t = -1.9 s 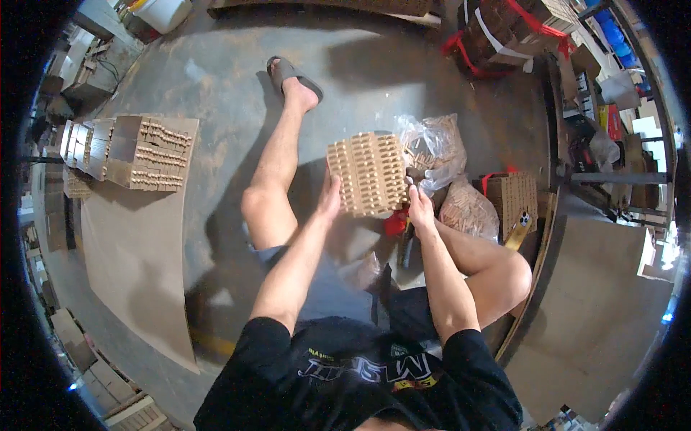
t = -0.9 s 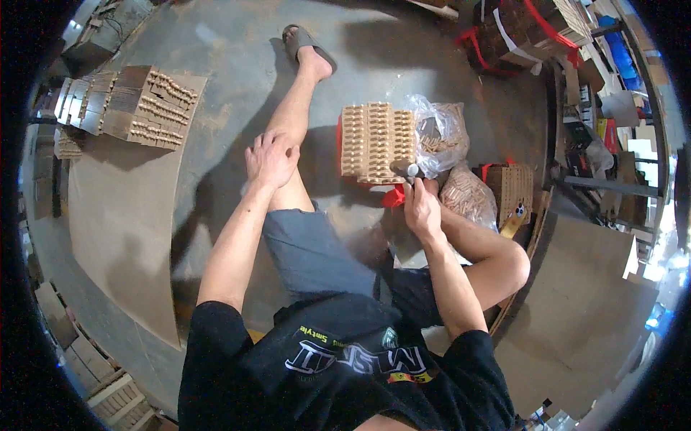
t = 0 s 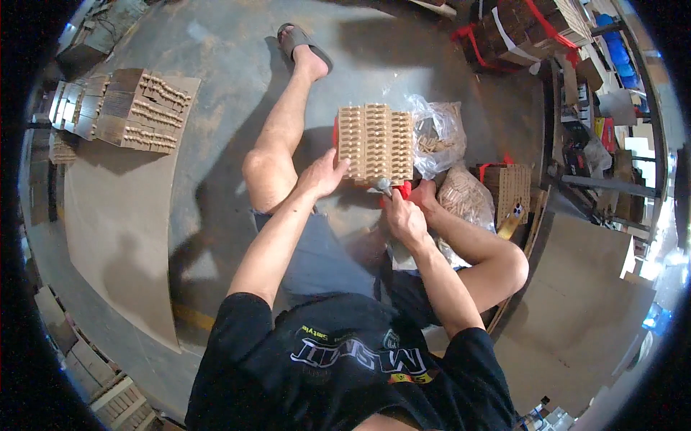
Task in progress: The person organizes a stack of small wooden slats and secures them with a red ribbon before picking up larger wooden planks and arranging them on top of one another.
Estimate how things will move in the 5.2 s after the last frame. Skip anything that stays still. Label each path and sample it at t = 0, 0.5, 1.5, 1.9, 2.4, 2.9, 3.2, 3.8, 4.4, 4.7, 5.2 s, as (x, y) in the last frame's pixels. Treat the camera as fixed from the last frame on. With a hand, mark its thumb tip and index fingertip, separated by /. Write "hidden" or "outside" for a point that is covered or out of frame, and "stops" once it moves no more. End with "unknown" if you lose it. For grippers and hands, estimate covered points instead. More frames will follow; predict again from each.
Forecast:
claw hammer: (390, 198) (390, 195) (401, 188) (400, 181) (405, 177) (389, 178) (392, 173) (407, 161) (394, 165) (397, 160) (393, 156)
right hand: (388, 200)/(395, 196) (382, 198)/(388, 195) (396, 192)/(401, 190) (395, 193)/(395, 184) (396, 181)/(398, 176) (387, 186)/(387, 180) (389, 181)/(390, 172) (400, 163)/(407, 158) (391, 174)/(392, 169) (394, 168)/(396, 162) (389, 159)/(398, 158)

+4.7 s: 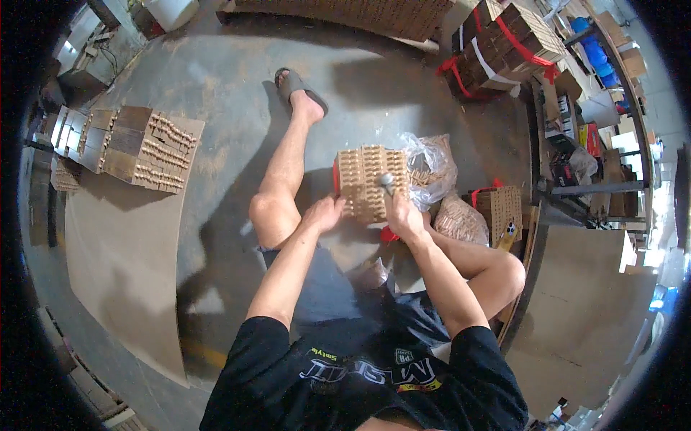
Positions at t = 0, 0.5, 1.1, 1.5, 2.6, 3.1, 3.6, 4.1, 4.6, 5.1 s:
claw hammer: (392, 196) (388, 193) (408, 205) (395, 192) (390, 184) (397, 176) (391, 176) (395, 165) stops
right hand: (390, 204)/(391, 198) (385, 196)/(392, 195) (405, 212)/(405, 219) (393, 201)/(397, 200) (389, 192)/(395, 193) (394, 185)/(398, 184) (390, 183)/(396, 184) (389, 177)/(394, 179) (390, 173)/(396, 175) (389, 171)/(396, 166)

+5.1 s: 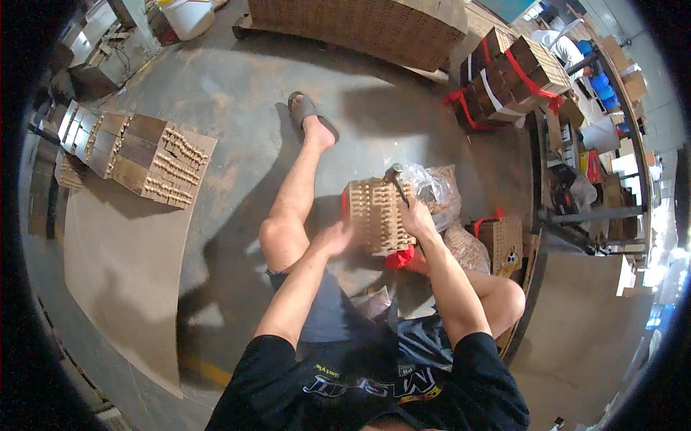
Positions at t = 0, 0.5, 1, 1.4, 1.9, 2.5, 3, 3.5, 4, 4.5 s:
claw hammer: (403, 193) (412, 186) (428, 233) (433, 259) (406, 260) (382, 253) (387, 244) (394, 242) (389, 238) (387, 233)
right hand: (402, 199)/(408, 195) (405, 192)/(407, 191) (425, 240)/(423, 239) (428, 259)/(429, 255) (401, 263)/(403, 256) (383, 261)/(389, 260) (384, 251)/(388, 250) (387, 251)/(388, 246) (388, 249)/(388, 244) (384, 239)/(385, 236)

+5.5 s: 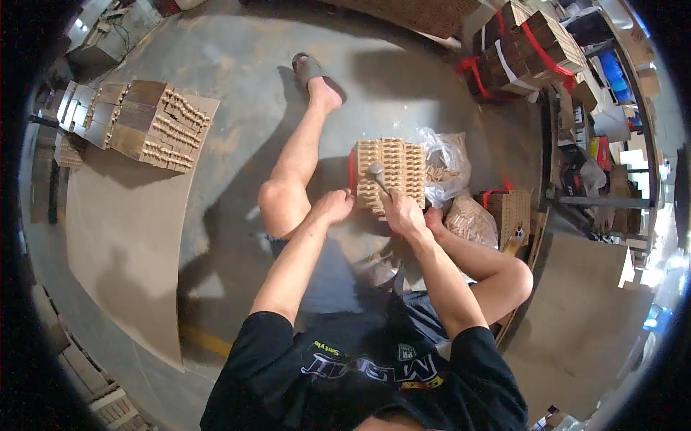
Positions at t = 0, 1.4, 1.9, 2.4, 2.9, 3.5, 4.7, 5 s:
claw hammer: (385, 190) (396, 174) (386, 173) (401, 162) (393, 161) (391, 150) (384, 174) (444, 217)
right hand: (385, 197)/(388, 192) (390, 181)/(393, 182) (380, 175)/(388, 181) (392, 167)/(397, 167) (391, 160)/(397, 164) (388, 154)/(392, 156) (379, 182)/(385, 184) (438, 222)/(430, 225)

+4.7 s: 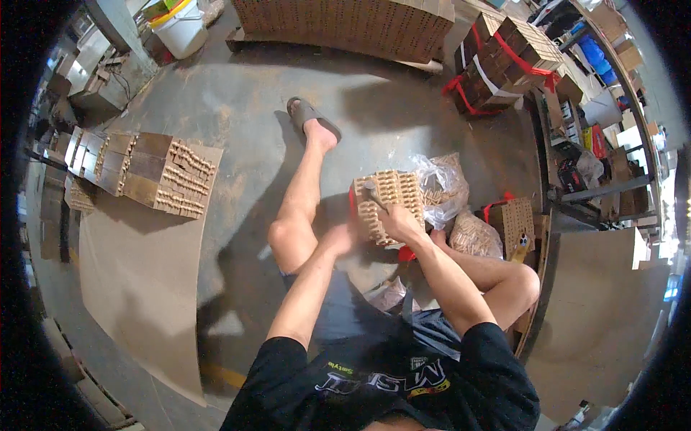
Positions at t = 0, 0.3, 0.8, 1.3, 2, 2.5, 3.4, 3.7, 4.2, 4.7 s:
claw hammer: (381, 205) (441, 237) (542, 328) (436, 343) hidden hidden hidden hidden hidden hidden
left hand: (361, 228)/(361, 225) (357, 225)/(355, 227) (358, 225)/(350, 225) (351, 230)/(342, 231) (376, 264)/(372, 268) (403, 271)/(397, 266) (390, 242)/(398, 230) (359, 217)/(356, 204) (365, 218)/(359, 207) (365, 217)/(360, 207)
right hand: (377, 212)/(384, 213) (436, 243)/(430, 246) (536, 319)/(534, 314) (434, 344)/(434, 344) (431, 331)/(429, 331) (521, 296)/(523, 290) (437, 241)/(436, 233) (422, 242)/(420, 235) (390, 227)/(381, 221) (390, 230)/(381, 221)

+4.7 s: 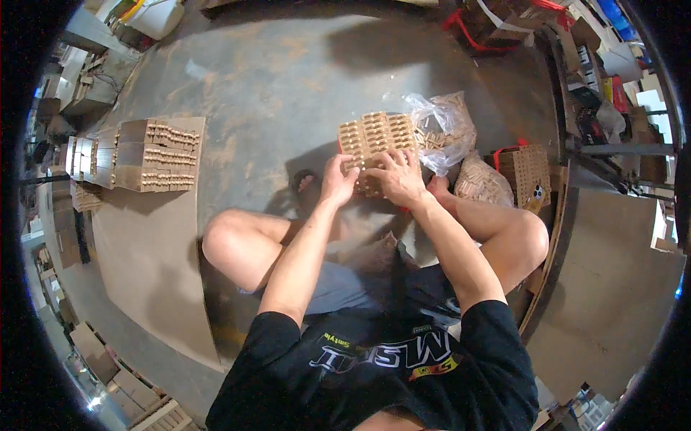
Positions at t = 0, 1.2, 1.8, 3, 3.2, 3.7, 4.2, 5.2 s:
bundle of doweled wooden slats with red ribbon: (378, 149) (380, 153) (342, 158) (353, 164) (353, 164) (353, 164) (351, 155) (333, 151)
left hand: (355, 169)/(349, 157) (355, 141)/(342, 126) (314, 155)/(299, 156) (335, 173)/(326, 179) (329, 170)/(321, 175) (314, 184)/(301, 186) (321, 206)/(310, 196) (268, 164)/(278, 165)
right hand: (381, 182)/(370, 172) (430, 183)/(420, 179) (399, 145)/(387, 140) (592, 262)/(593, 241) (568, 221)/(566, 205) (394, 168)/(391, 166) (386, 172)/(382, 175) (364, 141)/(344, 160)

